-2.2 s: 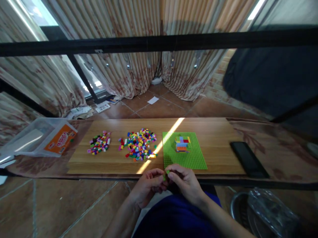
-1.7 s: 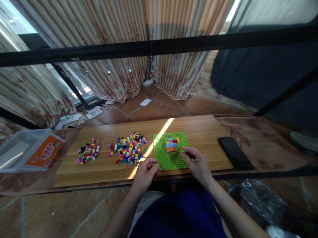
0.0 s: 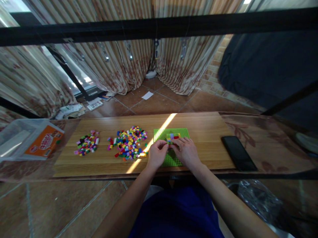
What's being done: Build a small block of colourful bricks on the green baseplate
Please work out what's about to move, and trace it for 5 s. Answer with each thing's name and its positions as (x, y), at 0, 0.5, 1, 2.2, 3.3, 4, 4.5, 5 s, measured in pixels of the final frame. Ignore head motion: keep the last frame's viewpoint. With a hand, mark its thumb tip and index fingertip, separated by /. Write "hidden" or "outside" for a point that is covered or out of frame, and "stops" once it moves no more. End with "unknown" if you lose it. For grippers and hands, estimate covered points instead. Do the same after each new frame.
left hand: (168, 145)/(168, 145) (169, 146)/(169, 148) (168, 143)/(167, 146) (169, 143)/(168, 146) (172, 142)/(167, 145) (171, 141)/(169, 144) (167, 140)/(167, 144) (164, 156)/(171, 143)
right hand: (172, 145)/(170, 143) (172, 145)/(170, 144) (171, 144)/(169, 144) (172, 144)/(169, 144) (171, 143)/(169, 144) (171, 143)/(170, 147) (172, 143)/(171, 146) (185, 167)/(180, 167)

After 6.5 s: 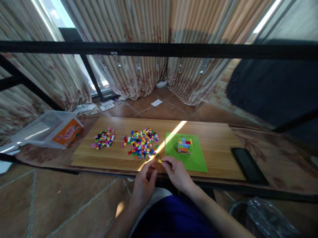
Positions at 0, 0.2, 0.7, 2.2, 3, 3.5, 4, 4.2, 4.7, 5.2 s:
yellow brick: (160, 161) (167, 169) (187, 149) hidden hidden hidden hidden (185, 149) (185, 149) hidden
left hand: (156, 172)/(155, 163) (167, 171)/(169, 167) (177, 156)/(178, 149) (179, 156)/(181, 144) (180, 156)/(184, 146) (180, 155)/(184, 145) (181, 158)/(184, 145) (178, 164)/(181, 150) (154, 168)/(156, 160) (150, 169)/(154, 166)
right hand: (163, 163)/(160, 164) (171, 170)/(166, 173) (191, 151)/(188, 150) (189, 145)/(185, 146) (189, 145)/(186, 146) (188, 144)/(189, 141) (192, 144)/(191, 141) (201, 148)/(199, 146) (170, 165)/(166, 164) (152, 155)/(151, 149)

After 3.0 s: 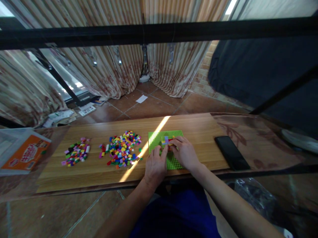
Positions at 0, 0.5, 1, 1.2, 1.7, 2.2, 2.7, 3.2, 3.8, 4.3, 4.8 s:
left hand: (164, 157)/(167, 146) (164, 157)/(167, 145) (165, 160)/(167, 145) (161, 167)/(163, 152) (137, 176)/(139, 167) (132, 179)/(136, 174) (130, 179)/(132, 167) (129, 174)/(131, 166) (129, 174)/(132, 165) (129, 174)/(132, 167) (148, 162)/(150, 160)
right hand: (172, 145)/(169, 145) (171, 143)/(172, 139) (175, 142)/(175, 139) (183, 146)/(182, 143) (153, 171)/(148, 170) (135, 162)/(133, 155) (133, 160)/(133, 156) (139, 159)/(136, 153) (127, 142)/(127, 143) (125, 143)/(125, 146) (148, 159)/(147, 157)

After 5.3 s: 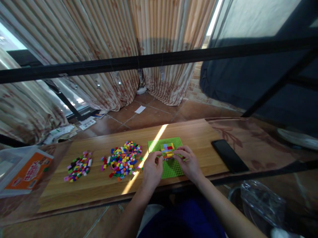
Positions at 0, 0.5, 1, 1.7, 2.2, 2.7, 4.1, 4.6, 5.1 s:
left hand: (162, 158)/(164, 155) (163, 154)/(162, 151) (164, 153)/(162, 150) (167, 154)/(164, 150) (167, 154)/(163, 150) (163, 155)/(158, 153) (111, 186)/(109, 180) (115, 181)/(114, 172) (109, 162)/(110, 162)
right hand: (174, 155)/(172, 156) (173, 154)/(170, 153) (173, 154)/(170, 154) (174, 152)/(171, 152) (171, 150)/(172, 146) (184, 149)/(181, 149) (126, 176)/(122, 176) (124, 153)/(123, 150) (124, 151)/(124, 151)

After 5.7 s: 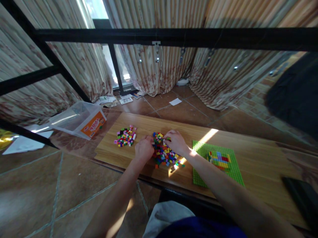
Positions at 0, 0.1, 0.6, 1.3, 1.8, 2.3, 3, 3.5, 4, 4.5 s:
white brick: hidden hidden (164, 141) (199, 169) (220, 165) (218, 163) stops
left hand: (150, 143)/(153, 142) (147, 143)/(151, 141) (148, 149)/(149, 146) (189, 169)/(188, 164) (214, 164)/(212, 161) (217, 163)/(211, 159) (217, 160)/(214, 157) (219, 160)/(214, 156) (221, 160)/(215, 157) (221, 161)/(214, 156)
right hand: (165, 141)/(164, 140) (164, 142)/(164, 140) (165, 143)/(163, 140) (203, 172)/(198, 171) (226, 166)/(218, 166) (226, 167)/(218, 166) (228, 161)/(231, 153) (224, 160)/(228, 153) stops

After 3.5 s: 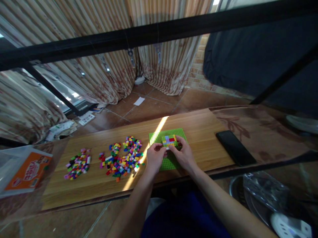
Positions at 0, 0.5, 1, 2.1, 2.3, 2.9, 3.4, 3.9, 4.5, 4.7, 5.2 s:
long white brick: (109, 159) (109, 159) (109, 159) (109, 159) (109, 159) (109, 159) (109, 159) (109, 159) (107, 163) (105, 162) (158, 166)
left hand: (167, 148)/(163, 146) (167, 147)/(163, 146) (167, 148)/(163, 146) (167, 148)/(162, 146) (168, 148)/(163, 145) (158, 148)/(155, 149) (108, 179)/(108, 178) (112, 183)/(110, 178) (111, 184)/(110, 179) (111, 183)/(110, 178) (115, 179)/(114, 175)
right hand: (170, 145)/(174, 137) (170, 145)/(174, 138) (171, 145)/(174, 137) (170, 145)/(174, 139) (170, 145)/(173, 139) (186, 140)/(182, 139) (161, 158)/(159, 155) (108, 161)/(108, 162) (109, 163)/(108, 161) (106, 162)/(106, 161) (161, 167)/(158, 168)

